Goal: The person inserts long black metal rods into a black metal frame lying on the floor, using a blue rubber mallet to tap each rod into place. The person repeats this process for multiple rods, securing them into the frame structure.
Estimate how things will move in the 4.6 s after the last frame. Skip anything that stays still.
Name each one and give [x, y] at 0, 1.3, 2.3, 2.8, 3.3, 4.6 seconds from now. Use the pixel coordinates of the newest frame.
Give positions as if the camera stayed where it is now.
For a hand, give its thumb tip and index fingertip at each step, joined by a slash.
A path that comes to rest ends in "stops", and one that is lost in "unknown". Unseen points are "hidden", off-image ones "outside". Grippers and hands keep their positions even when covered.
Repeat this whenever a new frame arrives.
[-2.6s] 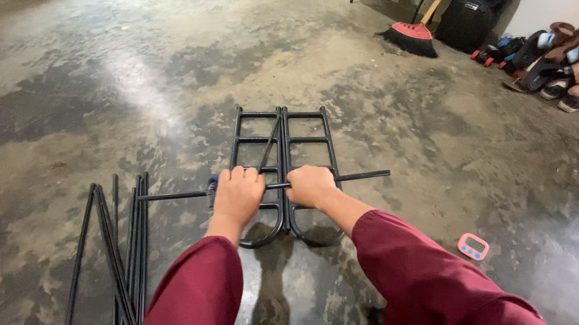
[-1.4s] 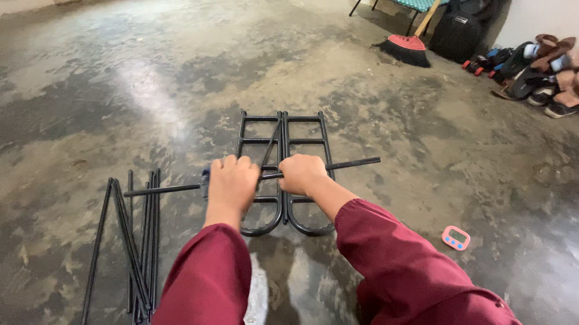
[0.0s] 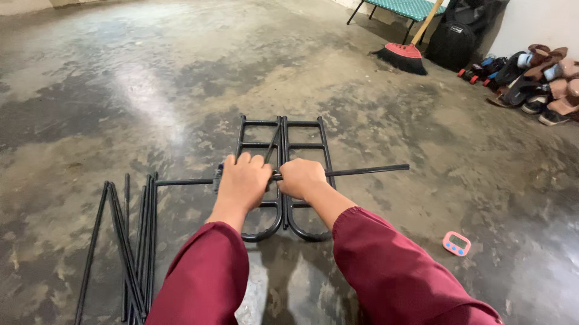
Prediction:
gray and blue cloth: [219, 177] [175, 189] [193, 185] [212, 179] [207, 179] [206, 188]
long black metal rod: [282, 176] [297, 176] [305, 178] [294, 175] [303, 176] [299, 168]
left hand: [260, 176]/[263, 174] [218, 181]/[219, 181] [234, 180]/[236, 180] [253, 175]/[255, 174] [249, 181]/[251, 177] [205, 178]/[197, 166]
right hand: [282, 183]/[287, 181] [306, 182]/[309, 179] [313, 184]/[316, 182] [296, 182]/[302, 180] [309, 183]/[311, 179] [307, 174]/[315, 173]

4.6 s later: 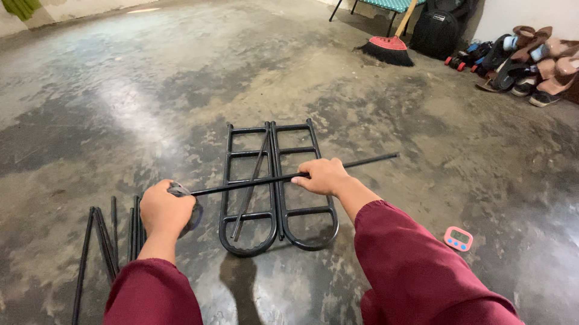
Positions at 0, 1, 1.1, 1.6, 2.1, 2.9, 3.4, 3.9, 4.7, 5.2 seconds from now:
gray and blue cloth: [188, 208] [226, 190] [217, 188] [237, 190] [204, 194] [221, 171] [168, 206] [193, 191] [187, 197] [166, 205]
long black metal rod: [285, 177] [231, 181] [239, 183] [253, 185] [269, 183] [219, 164] [203, 195] [207, 191] [223, 192] [234, 192]
left hand: [186, 197]/[177, 185] [216, 165]/[215, 169] [203, 164]/[201, 169] [227, 170]/[224, 178] [189, 172]/[185, 178] [227, 161]/[212, 159] [214, 186]/[214, 186] [241, 185]/[240, 186] [233, 189]/[233, 189] [212, 193]/[213, 192]
right hand: [293, 182]/[303, 179] [245, 197]/[250, 189] [248, 196]/[258, 190] [253, 192]/[260, 186] [280, 190]/[289, 186] [252, 200]/[257, 184] [259, 176]/[252, 146] [256, 190]/[267, 186] [266, 190]/[281, 185] [281, 187]/[296, 182]

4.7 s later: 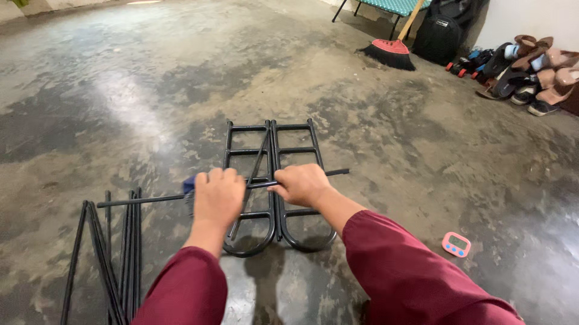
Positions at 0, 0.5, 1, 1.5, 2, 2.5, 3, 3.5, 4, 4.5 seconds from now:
gray and blue cloth: [190, 193] [169, 200] [207, 191] [170, 206] [214, 208] [253, 228] [220, 241] [213, 240] [208, 242] [206, 239]
long black metal rod: [226, 190] [237, 190] [272, 187] [288, 183] [283, 156] [275, 159] [276, 174] stops
left hand: [236, 187]/[237, 186] [215, 190]/[216, 189] [252, 188]/[253, 187] [215, 196]/[218, 194] [215, 214]/[208, 206] [258, 211]/[244, 210] [224, 237]/[216, 230] [214, 242]/[209, 235] [208, 246]/[203, 238] [207, 247]/[202, 239]
right hand: [270, 189]/[284, 184] [284, 186]/[299, 181] [266, 195]/[275, 190] [288, 189]/[300, 184] [292, 160]/[303, 136] [259, 179]/[259, 190] [274, 193]/[282, 200] [278, 200]/[286, 191] [285, 200]/[288, 191] [283, 205]/[291, 193]

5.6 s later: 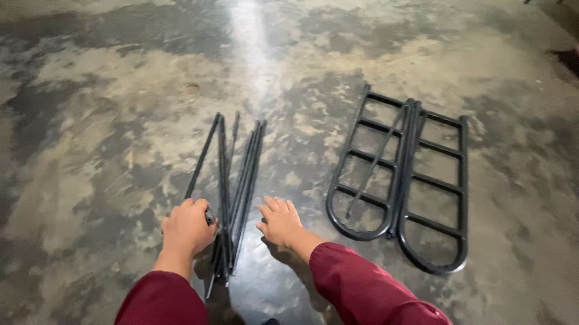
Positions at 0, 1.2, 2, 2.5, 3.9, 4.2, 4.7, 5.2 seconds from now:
gray and blue cloth: [209, 217] [209, 226] [207, 219] [251, 208] [391, 183] [409, 186] [382, 174] [322, 164]
long black metal rod: hidden [247, 164] [255, 174] [286, 181] [375, 161] [391, 170] [385, 171] [367, 174]
left hand: [215, 223]/[206, 209] [212, 233]/[205, 218] [213, 223]/[202, 211] [255, 214]/[248, 201] [386, 194]/[392, 169] [403, 196]/[410, 171] [426, 198]/[438, 194] [371, 173]/[376, 170]
right hand: [258, 226]/[260, 206] [277, 224]/[272, 212] [305, 219]/[299, 197] [337, 228]/[330, 211] [438, 192]/[441, 189] [459, 205]/[457, 197] [453, 209]/[456, 205] [476, 213]/[473, 205]

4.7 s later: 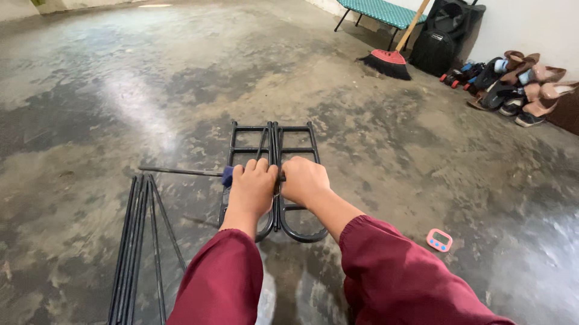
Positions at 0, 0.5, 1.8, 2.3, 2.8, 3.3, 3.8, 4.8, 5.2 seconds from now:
gray and blue cloth: [229, 178] [177, 188] [183, 192] [216, 168] [188, 177] [186, 182] [226, 170] [216, 179] [212, 174]
long black metal rod: [231, 175] [217, 182] [223, 184] [203, 162] [226, 173] [254, 172] [282, 165] stops
left hand: [268, 183]/[272, 177] [221, 180]/[226, 177] [247, 172]/[229, 176] [277, 187]/[266, 170] [237, 175]/[238, 172] [234, 174]/[236, 171] [275, 164]/[275, 162] [264, 169]/[265, 164] [265, 169]/[260, 162]
right hand: [285, 183]/[288, 180] [299, 180]/[297, 175] [308, 179]/[308, 176] [293, 178]/[296, 176] [300, 181]/[318, 175] [298, 175]/[309, 166] [288, 170]/[293, 167] stops

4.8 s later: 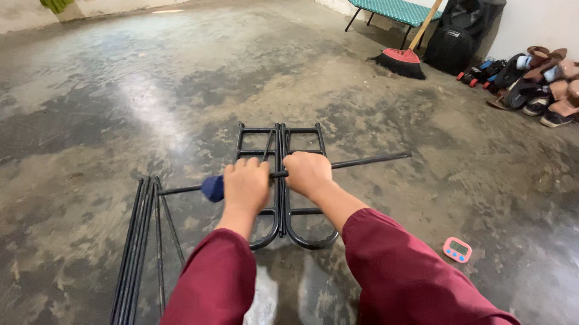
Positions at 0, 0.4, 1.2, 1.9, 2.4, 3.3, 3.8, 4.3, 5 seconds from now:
gray and blue cloth: [214, 188] [210, 183] [202, 183] [170, 192] [214, 187] [169, 204] [200, 196] [182, 205] [247, 203]
long black metal rod: [284, 174] [279, 174] [275, 177] [272, 179] [255, 181] [294, 178] [299, 170] [308, 169] [320, 137]
left hand: [263, 177]/[264, 172] [264, 178]/[259, 170] [254, 178]/[254, 173] [223, 184]/[222, 177] [264, 180]/[265, 175] [220, 198]/[219, 183] [258, 184]/[250, 177] [240, 193]/[229, 183] [252, 186]/[245, 178]
right hand: [289, 177]/[292, 171] [289, 177]/[295, 173] [274, 178]/[285, 179] [293, 181]/[297, 179] [282, 182]/[280, 180] [282, 184]/[288, 180] [262, 183]/[269, 179] [286, 179]/[292, 175] [297, 142]/[297, 159]

